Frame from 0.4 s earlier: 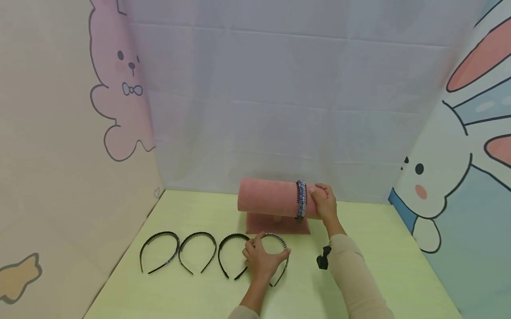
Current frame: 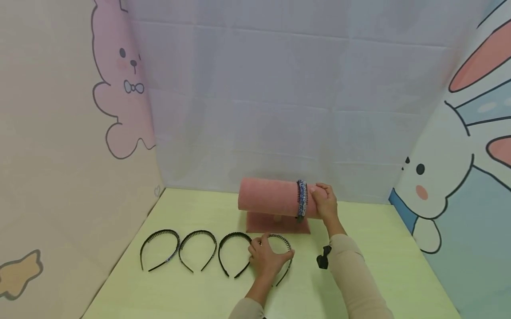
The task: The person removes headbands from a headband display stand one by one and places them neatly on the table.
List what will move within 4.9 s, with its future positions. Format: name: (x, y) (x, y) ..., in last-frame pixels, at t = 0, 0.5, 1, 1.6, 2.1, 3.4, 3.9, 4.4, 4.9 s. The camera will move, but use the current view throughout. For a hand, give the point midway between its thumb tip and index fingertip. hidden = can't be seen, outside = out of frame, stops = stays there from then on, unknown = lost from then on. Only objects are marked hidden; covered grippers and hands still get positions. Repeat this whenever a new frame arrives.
left hand: (280, 242) (280, 244) (281, 247) (279, 243) (278, 239) (282, 210) (284, 201) (289, 193) (297, 191)

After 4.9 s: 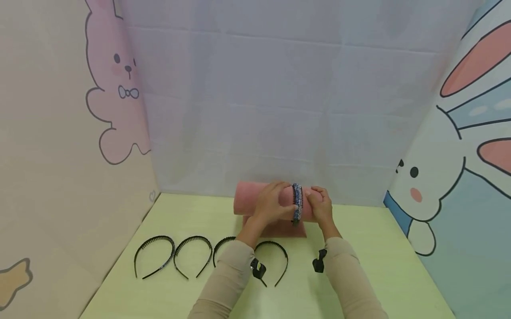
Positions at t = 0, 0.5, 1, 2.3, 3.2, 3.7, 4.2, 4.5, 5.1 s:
blue rhinestone headband: (295, 203) (295, 202) (295, 203) (287, 202) (278, 201) (272, 202) (267, 201) stops
left hand: (292, 195) (295, 193) (297, 194) (290, 198) (280, 198) (273, 199) stops

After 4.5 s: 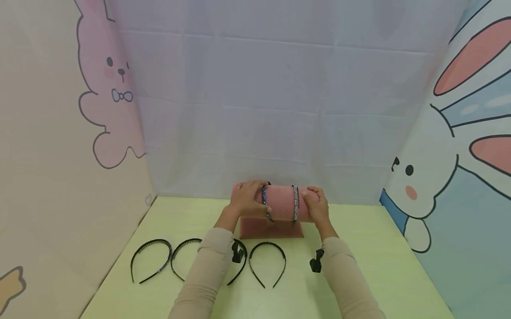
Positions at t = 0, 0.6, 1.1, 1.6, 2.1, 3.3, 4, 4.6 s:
blue rhinestone headband: (265, 201) (265, 201) (257, 201) (249, 199) (248, 200) (236, 198) (228, 203) (224, 219)
left hand: (268, 196) (268, 198) (260, 197) (253, 198) (250, 199) (237, 198) (228, 201) (227, 213)

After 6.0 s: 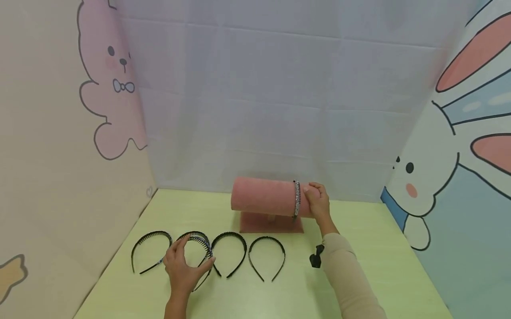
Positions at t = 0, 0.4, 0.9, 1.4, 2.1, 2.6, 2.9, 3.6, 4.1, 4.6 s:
blue rhinestone headband: (197, 261) (184, 268) (164, 276) (144, 295) stops
left hand: (200, 248) (188, 255) (167, 264) (149, 280) (147, 282) (149, 277) (149, 277) (149, 268) (158, 256) (175, 246)

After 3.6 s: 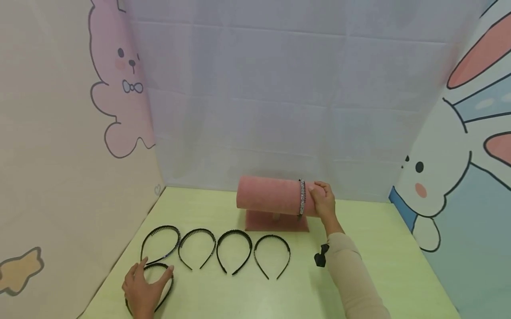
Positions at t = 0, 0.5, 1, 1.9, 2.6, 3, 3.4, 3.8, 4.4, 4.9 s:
left hand: (157, 264) (165, 253) (182, 243) (221, 221) (261, 211) (274, 203) (287, 200) (294, 197) (302, 191) (302, 188)

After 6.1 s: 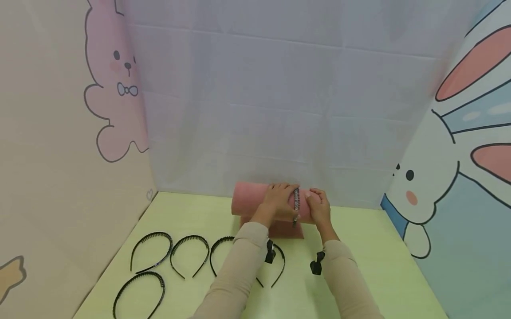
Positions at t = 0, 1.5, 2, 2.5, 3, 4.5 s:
silver rhinestone headband: (296, 204) (272, 202) (268, 201) (265, 201) (260, 200) (247, 199)
left hand: (298, 199) (274, 199) (270, 199) (267, 199) (261, 198) (247, 195)

